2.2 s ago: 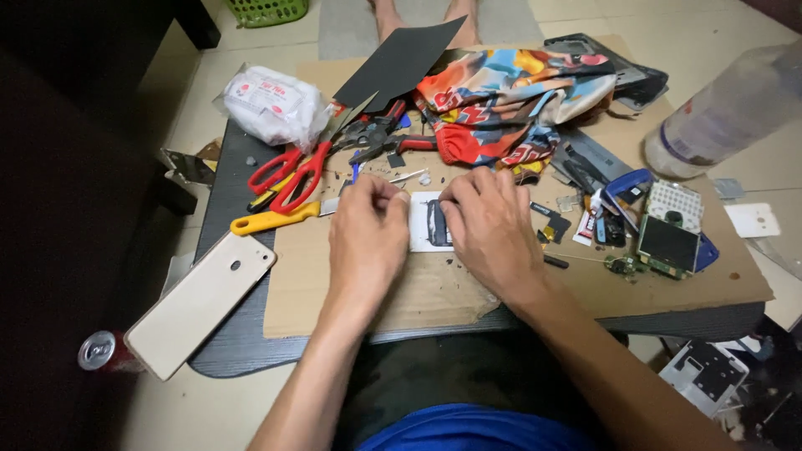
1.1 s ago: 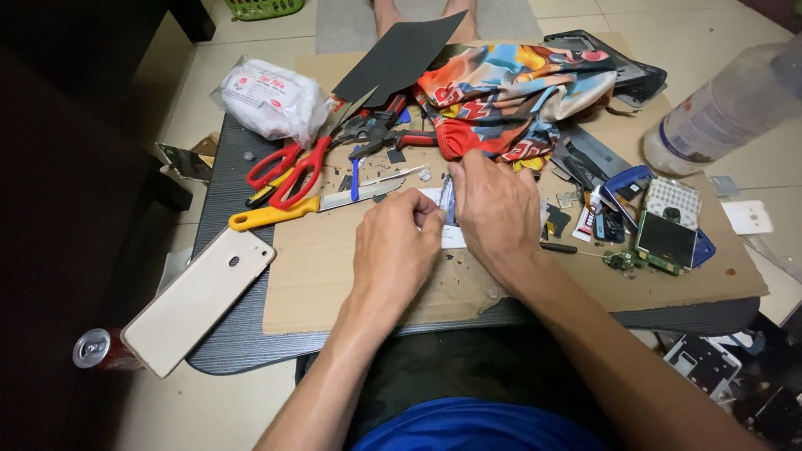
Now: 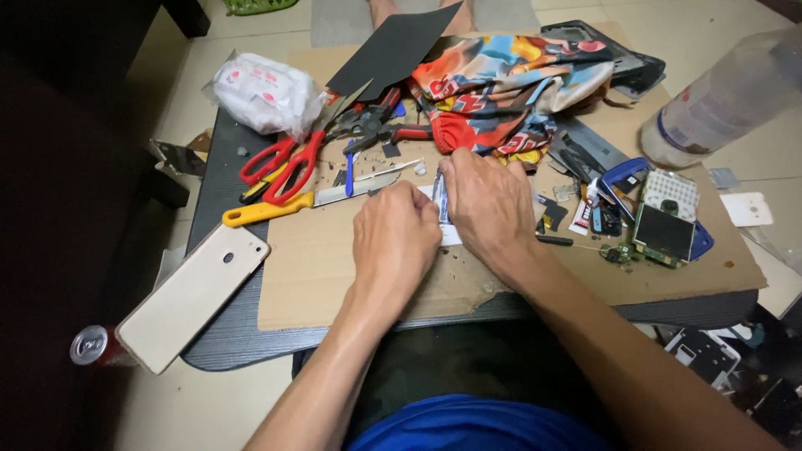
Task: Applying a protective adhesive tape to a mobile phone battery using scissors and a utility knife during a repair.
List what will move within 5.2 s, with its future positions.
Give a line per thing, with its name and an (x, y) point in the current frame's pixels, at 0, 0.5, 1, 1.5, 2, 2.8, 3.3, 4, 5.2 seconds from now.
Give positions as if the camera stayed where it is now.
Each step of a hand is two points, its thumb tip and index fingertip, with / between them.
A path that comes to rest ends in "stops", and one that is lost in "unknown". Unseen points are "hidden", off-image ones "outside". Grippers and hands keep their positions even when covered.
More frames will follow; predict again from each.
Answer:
yellow-handled knife: (308, 200) (308, 200) (308, 200) (308, 200) (308, 200) (308, 200) (308, 200) (300, 222) (326, 211)
black-framed phone screen panel: (449, 199) (450, 202) (451, 203) (454, 207) (454, 213) stops
flat white printed battery: (444, 222) (444, 222) (444, 222) (444, 222) (444, 222) (444, 222) (444, 222) (444, 222) (431, 235)
left hand: (428, 209)/(426, 217) (427, 188)/(427, 195) (426, 207)/(424, 213) (385, 194)/(385, 203) (367, 196)/(366, 187) (358, 195)/(349, 189) (363, 201)/(350, 183) (362, 206)/(348, 181) (408, 199)/(393, 202)
right hand: (443, 160)/(457, 178) (440, 162)/(451, 182) (440, 163)/(455, 180) (440, 164)/(454, 179) (440, 184)/(446, 183) (440, 199)/(447, 194) (444, 209)/(443, 206) (462, 200)/(454, 187) (460, 198)/(445, 187)

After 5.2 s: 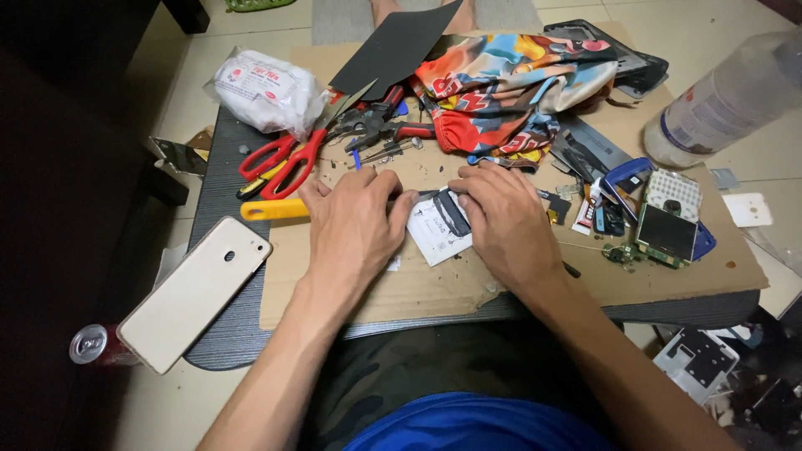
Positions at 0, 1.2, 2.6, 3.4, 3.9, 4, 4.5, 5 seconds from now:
yellow-handled knife: (328, 207) (333, 206) (337, 211) (341, 219) (334, 223) (337, 221) (332, 227) (342, 227)
left hand: (410, 195)/(396, 198) (420, 197)/(404, 199) (426, 203)/(408, 204) (426, 212)/(408, 213) (428, 208)/(408, 209) (428, 210)/(407, 212) (417, 200)/(399, 209) (418, 209)/(401, 212)

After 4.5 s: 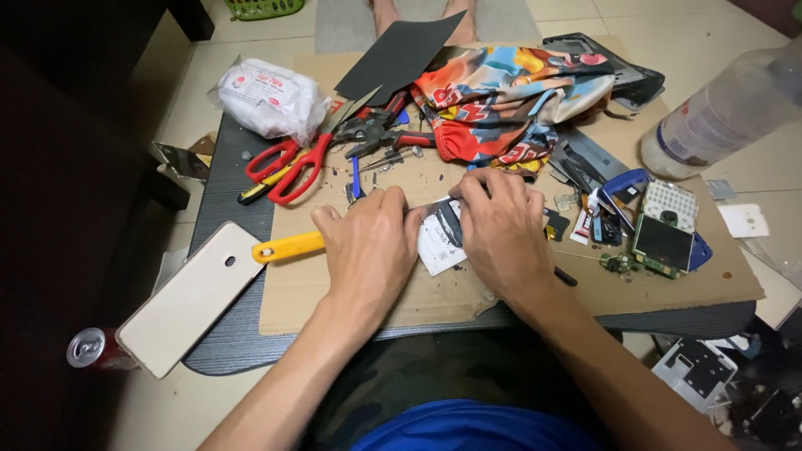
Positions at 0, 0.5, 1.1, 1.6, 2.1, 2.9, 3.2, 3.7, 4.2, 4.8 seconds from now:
yellow-handled knife: (338, 234) (348, 235) (359, 233) (364, 227) (354, 225) (350, 229) (336, 227) (341, 222) (347, 221) (357, 212)
left hand: (419, 207)/(401, 216) (420, 216)/(403, 219) (433, 203)/(415, 208) (437, 199)/(420, 204) (428, 203)/(410, 205) (438, 214)/(420, 216) (417, 204)/(400, 210) (429, 209)/(409, 216) (434, 216)/(412, 219) (396, 163)/(388, 160)
right hand: (465, 201)/(449, 199) (464, 203)/(449, 201) (454, 204)/(449, 209) (454, 204)/(455, 211) (459, 201)/(468, 203) (437, 179)/(428, 152) (460, 191)/(453, 178) (464, 203)/(451, 193) (465, 204)/(453, 196) (467, 200)/(468, 193)

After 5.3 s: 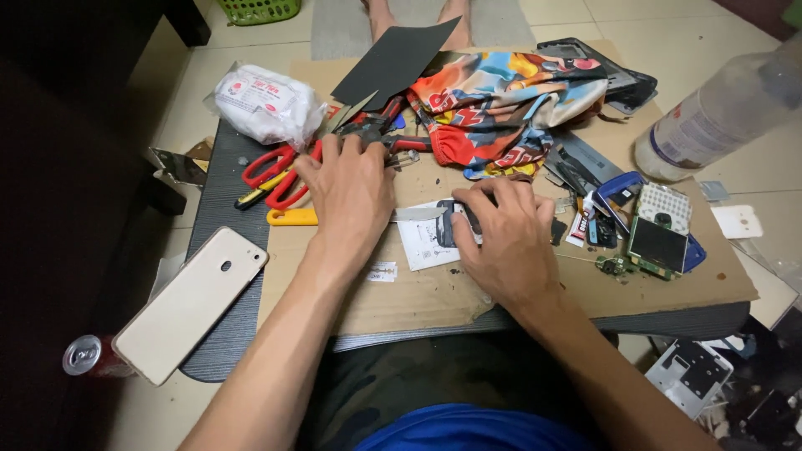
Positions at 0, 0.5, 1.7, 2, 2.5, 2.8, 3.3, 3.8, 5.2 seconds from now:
black-framed phone screen panel: (462, 224) (476, 213) (461, 235) (460, 236) (455, 240) (455, 242) (458, 238) (455, 238) (448, 232)
metal tweezers: hidden hidden (408, 215) (409, 232) (409, 246) (406, 246) (404, 241) (406, 225) (404, 214)
left hand: (387, 171)/(380, 160) (410, 182)/(422, 175) (412, 219)/(415, 212) (419, 233)/(417, 224) (425, 247)/(424, 240) (417, 244)/(422, 237) (409, 242)/(417, 226) (392, 235)/(406, 228) (409, 226)/(399, 213)
right hand: (456, 214)/(454, 196) (477, 201)/(482, 185) (449, 171)/(449, 178) (453, 188)/(445, 180) (451, 205)/(448, 196) (450, 206)/(446, 200) (445, 199)/(445, 194) (437, 212)/(448, 199) (440, 224)/(436, 214)

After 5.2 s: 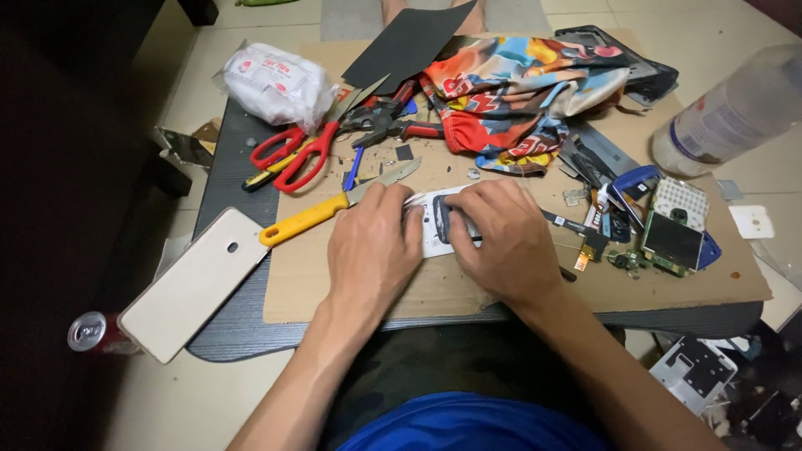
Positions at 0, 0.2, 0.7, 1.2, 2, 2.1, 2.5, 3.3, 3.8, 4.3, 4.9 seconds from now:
metal tweezers: (415, 200) (419, 202) (450, 245) (411, 213) (413, 225) (414, 223) (412, 221) (415, 215) (417, 209) (408, 209) (404, 211)
left hand: (419, 213)/(408, 199) (419, 212)/(413, 199) (460, 240)/(443, 256) (422, 212)/(424, 208) (424, 224)/(414, 233) (425, 221)/(413, 230) (421, 219)/(412, 232) (423, 213)/(415, 223) (425, 204)/(414, 217) (412, 197)/(415, 209) (410, 206)/(398, 206)
right hand: (450, 212)/(447, 202) (448, 215)/(445, 195) (458, 206)/(452, 194) (457, 206)/(449, 194) (451, 200)/(448, 199) (451, 202)/(450, 202) (451, 203)/(449, 203) (452, 203)/(453, 203) (453, 202)/(453, 206) (456, 201)/(453, 199) (459, 192)/(457, 191)

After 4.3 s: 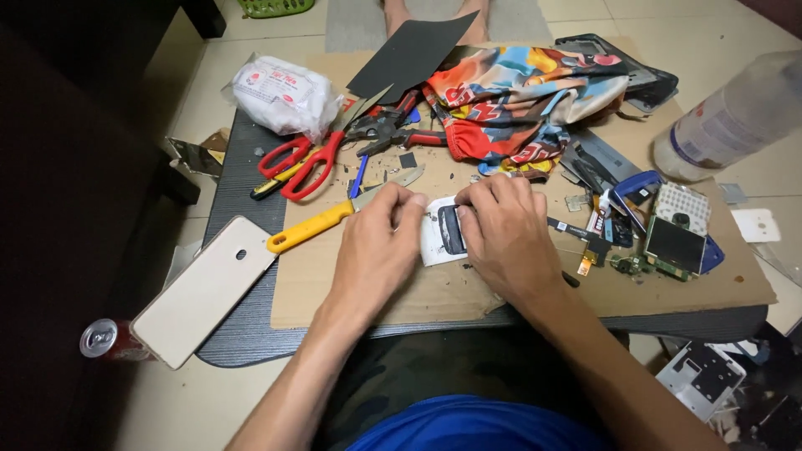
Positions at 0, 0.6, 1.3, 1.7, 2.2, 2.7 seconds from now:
yellow-handled knife: (350, 208) (350, 208) (350, 217) (364, 203) (333, 201) (336, 211)
left hand: (417, 203)/(421, 215) (416, 212)/(403, 211) (401, 189)/(397, 183) (424, 175)/(443, 161) (431, 202)/(431, 199) (435, 213)/(431, 218)
right hand: (461, 206)/(458, 204) (464, 197)/(462, 196) (457, 214)/(457, 202) (454, 208)/(459, 193) stops

